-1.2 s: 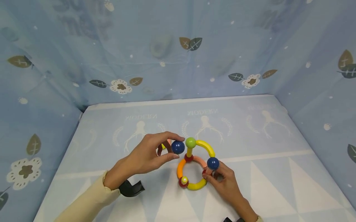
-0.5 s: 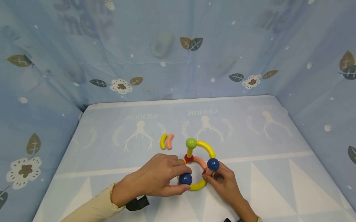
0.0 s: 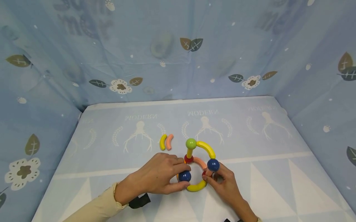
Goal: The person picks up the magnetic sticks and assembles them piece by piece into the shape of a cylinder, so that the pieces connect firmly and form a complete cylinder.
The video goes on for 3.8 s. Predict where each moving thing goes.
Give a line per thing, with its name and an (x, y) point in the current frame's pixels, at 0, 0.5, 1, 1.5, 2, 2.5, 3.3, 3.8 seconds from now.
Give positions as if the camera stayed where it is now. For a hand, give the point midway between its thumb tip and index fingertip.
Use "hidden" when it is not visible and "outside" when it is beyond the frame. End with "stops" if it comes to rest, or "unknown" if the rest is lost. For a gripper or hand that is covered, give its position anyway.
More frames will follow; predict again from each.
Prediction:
pink curved magnetic stick: (169, 142) (171, 141) (172, 140) (173, 142) (179, 153) (180, 152) (180, 154) hidden
yellow curved magnetic stick: (162, 142) (162, 142) (162, 142) (162, 142) (162, 142) (162, 142) (163, 144) (211, 175)
left hand: (188, 179) (175, 146) (168, 144) (174, 145) (181, 157) (181, 153) (162, 145) (204, 169)

